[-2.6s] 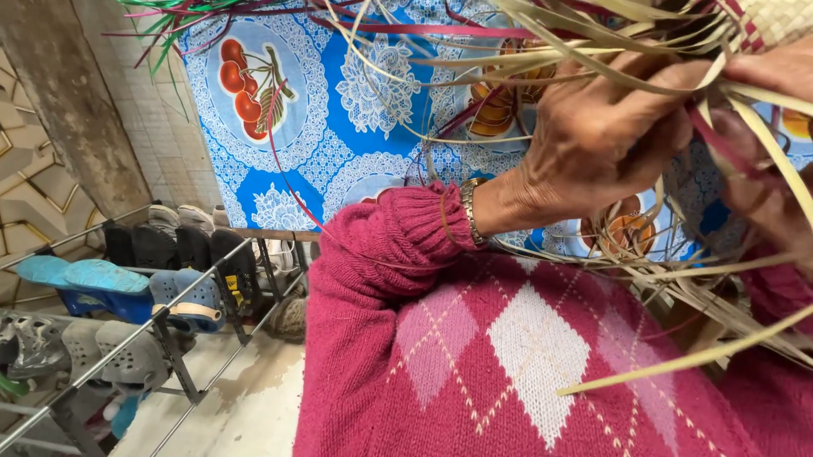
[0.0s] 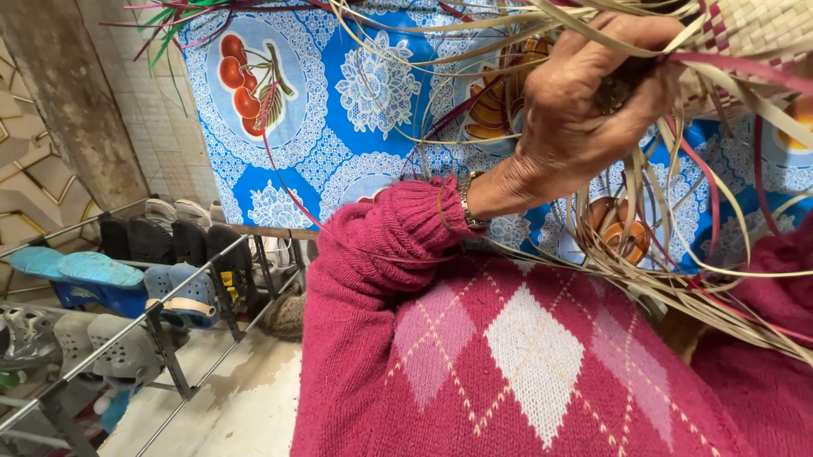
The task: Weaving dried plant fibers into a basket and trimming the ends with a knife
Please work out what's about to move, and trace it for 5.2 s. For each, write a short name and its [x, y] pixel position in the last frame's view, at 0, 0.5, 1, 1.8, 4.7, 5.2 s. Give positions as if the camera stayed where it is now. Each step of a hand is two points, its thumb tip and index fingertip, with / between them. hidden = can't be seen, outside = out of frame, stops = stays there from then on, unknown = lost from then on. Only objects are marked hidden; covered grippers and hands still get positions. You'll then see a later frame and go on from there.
cream and magenta woven basket: [750, 44] [760, 35] [720, 38] [747, 18] outside outside
left hand: [673, 61]/[678, 35] [677, 63]/[693, 35] [658, 41]/[668, 20] [652, 2]/[617, 13] unknown

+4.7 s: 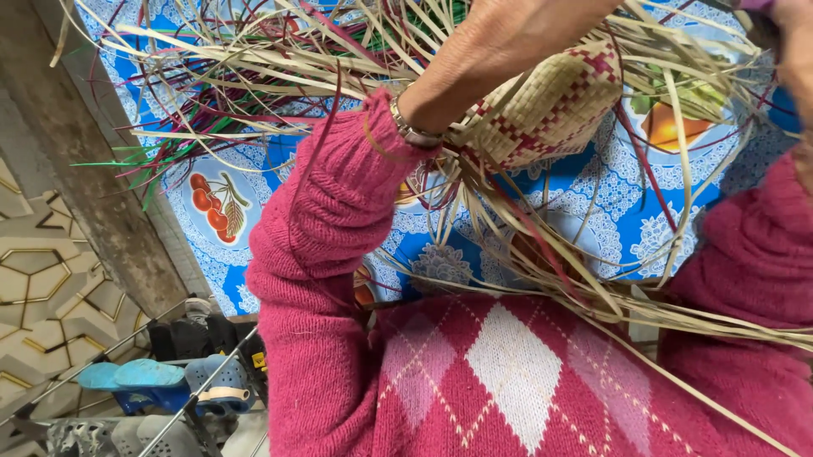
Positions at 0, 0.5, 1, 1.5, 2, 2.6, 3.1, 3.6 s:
knife with purple handle: hidden hidden outside [749, 44] [652, 77] [746, 86] [795, 91] [736, 65]
long cream palm fiber strip: hidden hidden [801, 30] hidden hidden [756, 37] [749, 59] [740, 88]

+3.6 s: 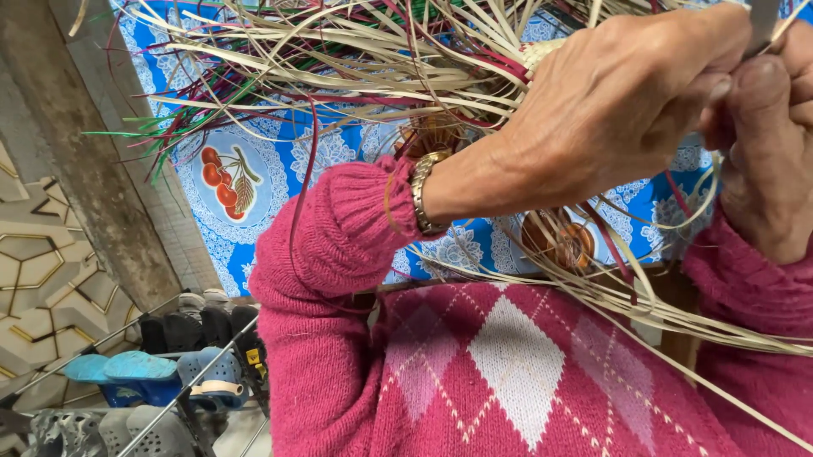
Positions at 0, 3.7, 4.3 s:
knife with purple handle: [762, 28] [771, 148] [746, 59]
long cream palm fiber strip: [770, 43] [505, 57] [703, 83]
left hand: [686, 107]/[682, 76] [205, 69]/[208, 74] [652, 97]/[657, 111]
right hand: [760, 63]/[722, 88] [770, 155]/[801, 143] [706, 110]/[710, 75]

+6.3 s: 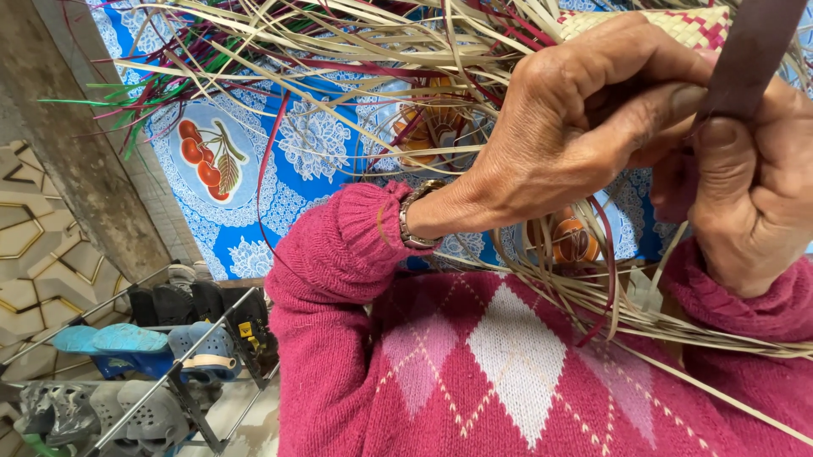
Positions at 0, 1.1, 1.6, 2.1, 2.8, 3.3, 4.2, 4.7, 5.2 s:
knife with purple handle: [739, 79] [796, 87] [760, 82] [768, 80] [749, 91] [741, 96] [732, 120] [780, 109] [775, 117]
long cream palm fiber strip: [703, 96] [697, 124] [695, 142] [698, 136] [684, 149] [682, 148] [677, 149] [690, 124] [685, 132]
left hand: [691, 96]/[711, 81] [706, 140]/[695, 134] [701, 153]/[682, 150] [717, 142]/[671, 135] [683, 162]/[658, 141] [672, 163]/[654, 139] [662, 160]/[651, 137] [727, 136]/[684, 93] [682, 140]/[661, 131]
right hand: [725, 121]/[701, 103] [701, 133]/[698, 120] [704, 134]/[691, 144] [695, 127]/[690, 131] [692, 153]/[680, 149] [682, 144]/[673, 149] [677, 145]/[667, 160] [685, 120]/[685, 149] [683, 137]/[679, 155]

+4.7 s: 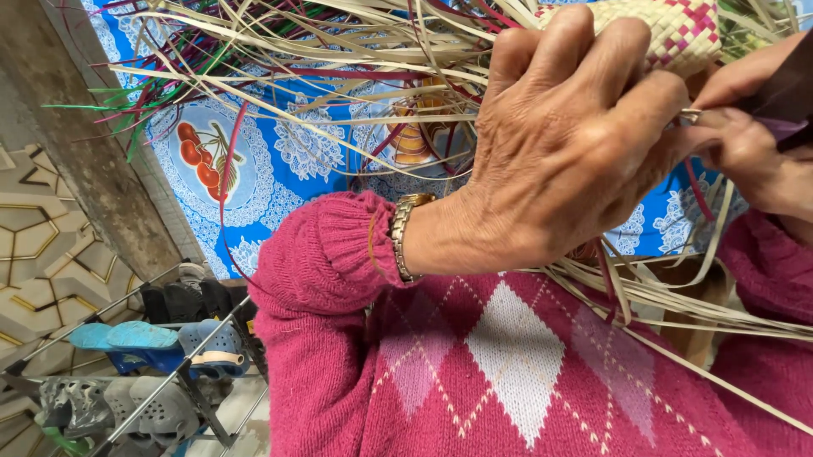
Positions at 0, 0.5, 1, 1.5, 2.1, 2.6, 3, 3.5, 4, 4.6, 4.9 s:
knife with purple handle: [788, 96] [779, 104] [785, 86] [704, 198] [786, 123] [702, 166] [725, 136] [763, 83] [696, 135] [700, 125] [704, 121]
long cream palm fiber strip: [690, 114] [683, 123] [706, 127] [724, 117] [745, 119] [723, 126] [726, 113] [722, 113] [714, 110] [720, 102] [313, 101]
left hand: [721, 126]/[678, 81] [678, 130]/[655, 122] [683, 128]/[679, 126] [681, 119]/[659, 135] [718, 121]/[698, 129] [688, 125]/[692, 131] [691, 118]/[698, 117] [697, 114]/[704, 110] [670, 95]/[703, 96] [665, 96]/[703, 81] [685, 112]/[705, 81]
right hand: [687, 110]/[687, 140] [683, 128]/[679, 147] [723, 124]/[716, 109] [785, 118]/[771, 160] [757, 134]/[750, 102] [746, 111]/[741, 142] [782, 116]/[753, 75] [732, 135]/[750, 69] [680, 162]/[741, 100] [682, 163]/[733, 97] [694, 167]/[737, 94]

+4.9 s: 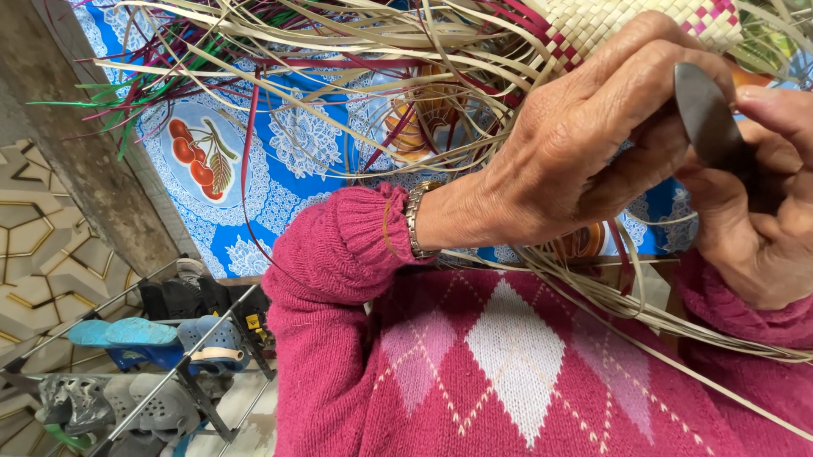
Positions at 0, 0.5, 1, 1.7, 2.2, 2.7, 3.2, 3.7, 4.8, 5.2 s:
knife with purple handle: [711, 124] [699, 130] [700, 125] [700, 121] [711, 108] [739, 122] [789, 146] [812, 138] outside outside
long cream palm fiber strip: [305, 104] [305, 104] [308, 107] [311, 107] [314, 109] [711, 102] [732, 101] [712, 123] [707, 130] [719, 126]
left hand: [695, 121]/[717, 88] [680, 119]/[686, 122] [678, 117]/[688, 120] [677, 107]/[673, 118] [681, 117]/[697, 95] [677, 100]/[694, 90] [676, 101]/[697, 98] [689, 120]/[713, 117] [741, 181]/[705, 133] [708, 157]/[682, 146]
right hand: [700, 172]/[747, 96] [690, 174]/[748, 98] [681, 173]/[734, 100] [684, 171]/[733, 94] [690, 170]/[721, 92] [718, 167]/[736, 75] [731, 164]/[745, 68] [751, 101]/[731, 102] [746, 111]/[729, 119] [782, 98]/[757, 109]

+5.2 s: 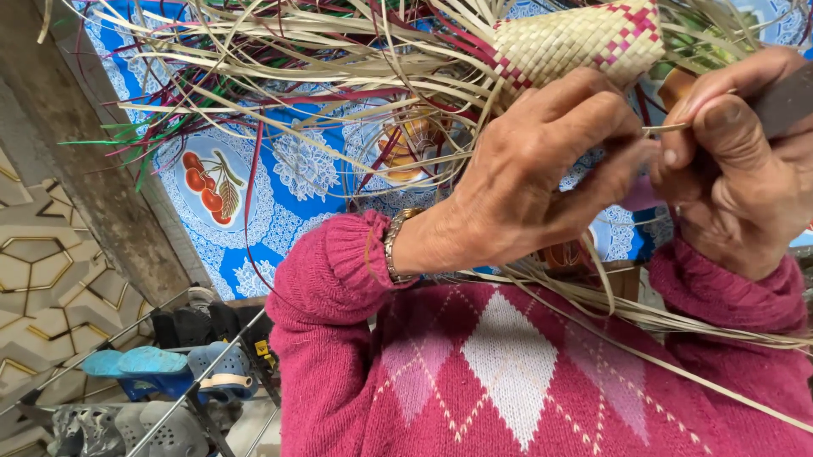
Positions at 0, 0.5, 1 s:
knife with purple handle: [783, 104] [765, 159] [764, 134]
long cream palm fiber strip: [663, 128] [653, 141] [649, 139]
left hand: [648, 154]/[626, 146] [653, 163]/[646, 142] [622, 165]/[627, 159]
right hand: [716, 101]/[704, 113] [685, 143]/[678, 134] [694, 105]/[677, 128]

